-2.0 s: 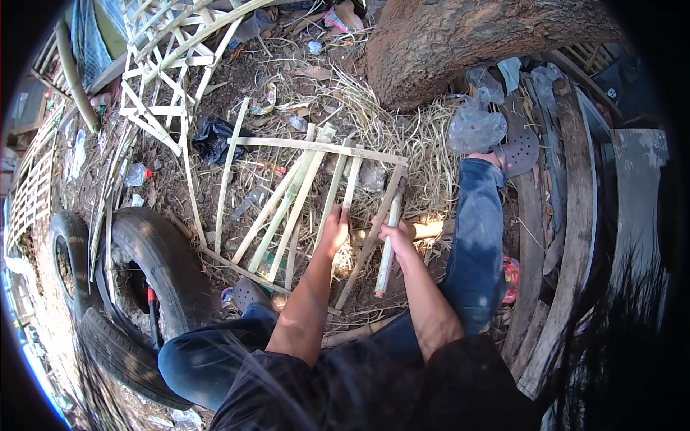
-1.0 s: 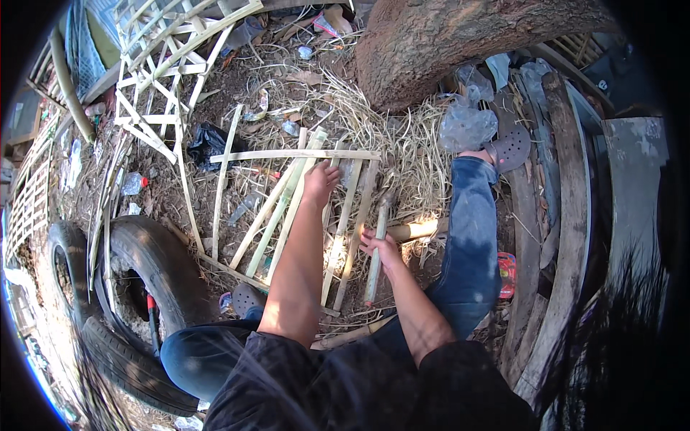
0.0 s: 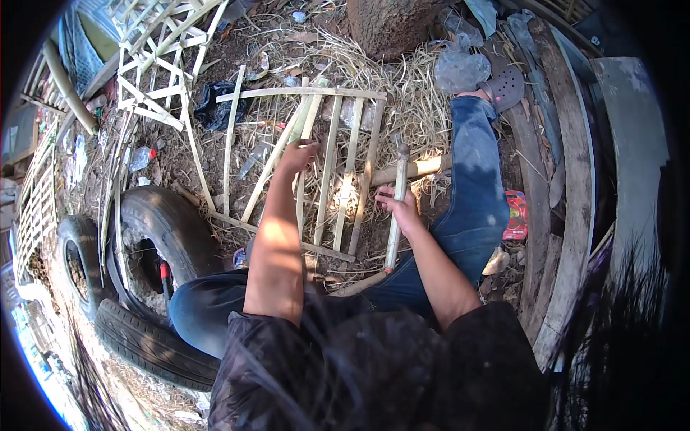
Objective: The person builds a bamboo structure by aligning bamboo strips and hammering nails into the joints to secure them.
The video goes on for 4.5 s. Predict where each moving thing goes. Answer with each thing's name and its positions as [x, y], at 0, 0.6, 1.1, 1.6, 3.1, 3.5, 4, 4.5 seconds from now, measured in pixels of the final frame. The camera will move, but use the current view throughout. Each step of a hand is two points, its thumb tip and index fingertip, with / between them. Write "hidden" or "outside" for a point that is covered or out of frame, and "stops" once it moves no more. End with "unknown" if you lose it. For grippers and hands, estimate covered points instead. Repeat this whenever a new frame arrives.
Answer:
hammer with pale bamboo handle: [399, 203] [443, 247] [239, 192] [154, 269] [162, 232] [252, 203] [407, 176] [491, 128]
left hand: [316, 143]/[312, 142] [163, 154]/[158, 144] [112, 250]/[111, 237] [210, 313]/[174, 272] [181, 253]/[170, 238] [269, 248]/[245, 201] [343, 226]/[332, 207] [338, 120]/[359, 89]
right hand: [387, 201]/[384, 189] [433, 246]/[429, 217] [207, 184]/[192, 162] [165, 294]/[149, 271] [203, 173]/[202, 176] [239, 206]/[233, 206] [404, 127]/[398, 127] [482, 115]/[480, 118]

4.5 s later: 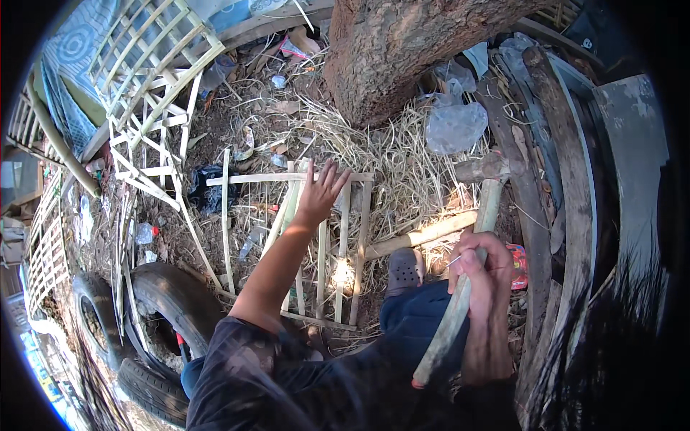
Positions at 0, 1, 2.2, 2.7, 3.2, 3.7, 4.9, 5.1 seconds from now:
hammer with pale bamboo handle: [472, 264] [483, 240] [469, 248] [471, 252] [467, 252] [463, 252] [446, 250] [446, 250]
small metal nail: [456, 259] [463, 275] [452, 273] [455, 273] [451, 274] [449, 273] hidden hidden
left hand: [331, 202]/[349, 169] [335, 201]/[362, 172] [351, 214]/[338, 212] [370, 213]/[370, 186] [366, 204]/[367, 183] [345, 193]/[338, 153] [369, 220]/[364, 190] [355, 208]/[346, 181]
right hand: [464, 251]/[462, 250] [472, 270]/[470, 267] [459, 271]/[461, 262] [463, 269]/[464, 262] [456, 272]/[457, 263] [455, 263]/[460, 262] [441, 261]/[446, 261] [438, 264]/[444, 262]

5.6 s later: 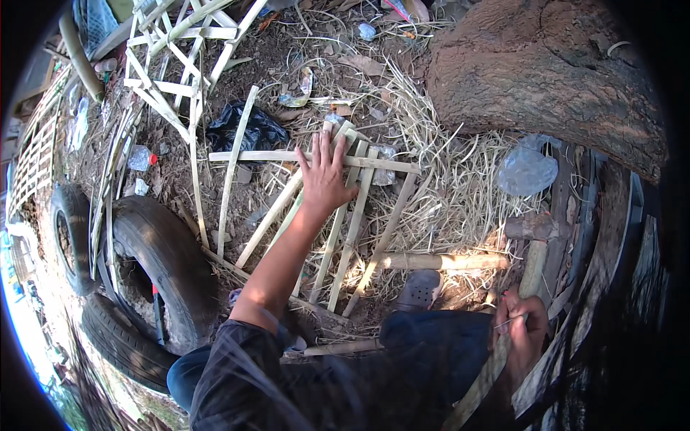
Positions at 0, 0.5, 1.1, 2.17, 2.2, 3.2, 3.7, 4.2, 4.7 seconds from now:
hammer with pale bamboo handle: [517, 312] [493, 286] [490, 279] [499, 265] [498, 265] [483, 275] [468, 276] [465, 282] [471, 281]
bamboo frame with parallel slats: [307, 226] [305, 219] [303, 214] [298, 218] [297, 218] [291, 217] [290, 213] stops
left hand: [356, 185]/[339, 132] [328, 175]/[280, 154] [305, 164]/[270, 167] [282, 194]/[264, 182] [282, 192]/[264, 180] [284, 188]/[268, 183] [278, 182]/[257, 178] [290, 192]/[274, 191] [277, 189]/[259, 186]
right hand: [517, 321]/[511, 313] [481, 278]/[479, 273] [472, 274]/[472, 267] [478, 255]/[476, 249] [477, 254]/[475, 248] [465, 259]/[466, 255] [447, 264]/[447, 260] [444, 270]/[444, 264] [452, 272]/[451, 265]

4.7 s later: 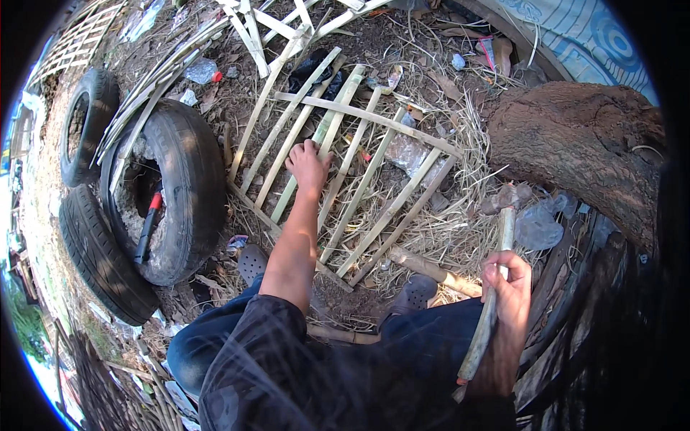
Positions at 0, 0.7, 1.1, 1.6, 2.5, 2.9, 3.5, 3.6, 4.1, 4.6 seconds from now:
hammer with pale bamboo handle: [498, 280] [480, 252] [480, 203] [497, 220] [515, 268] [507, 260] [517, 262] [519, 259] [520, 261] [513, 260]
left hand: [330, 157]/[315, 147] [352, 239]/[346, 216] [204, 310]/[181, 285] [380, 287]/[369, 263] [366, 267]/[355, 265] [389, 210]/[378, 205] [409, 139]/[397, 150] [410, 139]/[397, 147] [411, 138]/[395, 140] [390, 167]/[374, 157]
right hand: [485, 268]/[486, 263] [469, 208]/[465, 205] [487, 160]/[485, 158] [509, 178]/[506, 173] [526, 224]/[522, 219] [516, 218]/[513, 213] [513, 228]/[509, 224] [514, 228]/[510, 224] [513, 231]/[509, 227] [508, 225]/[505, 221]

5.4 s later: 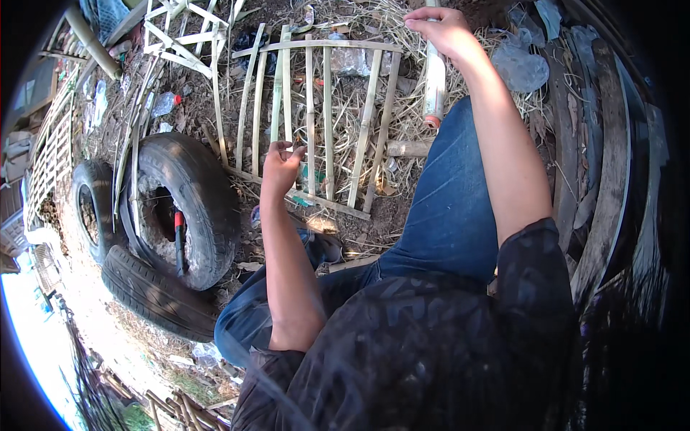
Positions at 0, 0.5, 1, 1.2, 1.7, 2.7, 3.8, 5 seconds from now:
hammer with pale bamboo handle: [436, 59] [446, 80] [481, 77] [481, 81] [489, 76] [486, 60] [488, 88] [487, 77]
bamboo frame with parallel slats: [307, 119] [313, 118] [314, 119] [314, 120] [316, 118] [322, 111] [324, 108] [328, 109]
left hand: [306, 148]/[293, 145] [369, 172]/[353, 151] [381, 181]/[362, 150] [377, 165]/[355, 141] [326, 52]/[324, 60] [343, 34]/[326, 40] [398, 137]/[396, 129] [392, 130]/[384, 117]
right hand: [411, 23]/[411, 19] [407, 30]/[408, 29] [453, 36]/[451, 32] [447, 36]/[445, 33] [457, 49]/[453, 46] [456, 42]/[452, 41] [460, 50]/[457, 45] [455, 49]/[453, 46]

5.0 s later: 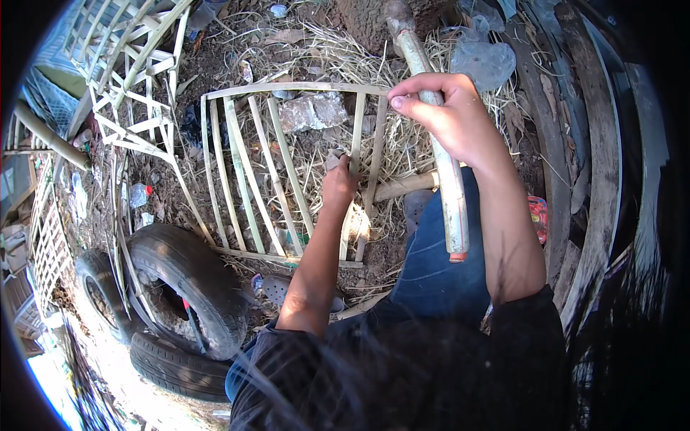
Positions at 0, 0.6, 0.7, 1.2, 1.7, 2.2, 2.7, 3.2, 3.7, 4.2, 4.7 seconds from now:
hammer with pale bamboo handle: [441, 129] [442, 128] [442, 126] [456, 114] [448, 115] [451, 115] [453, 120] [446, 116] [477, 184] [494, 268] [477, 302]
worn whitish brick: [314, 112] [318, 112] [319, 111] [323, 110] [339, 112] [326, 107] stops
left hand: [359, 176]/[348, 163] [310, 140]/[297, 110] [308, 136]/[299, 100] [300, 117]/[309, 90] [326, 125]/[326, 90] [370, 157]/[360, 163] [344, 169]/[339, 173] [334, 135]/[322, 114] [327, 113]/[333, 99] [324, 110]/[336, 96] [328, 111]/[328, 93]
right hand: [396, 106]/[393, 99] [399, 111]/[395, 106] [404, 115]/[399, 110] [423, 112]/[419, 107] [415, 116]/[410, 111] [418, 115]/[413, 110] [420, 115]/[415, 112] [414, 120]/[410, 115] [457, 217]/[458, 202] [470, 293]/[478, 285] [454, 322]/[459, 317]

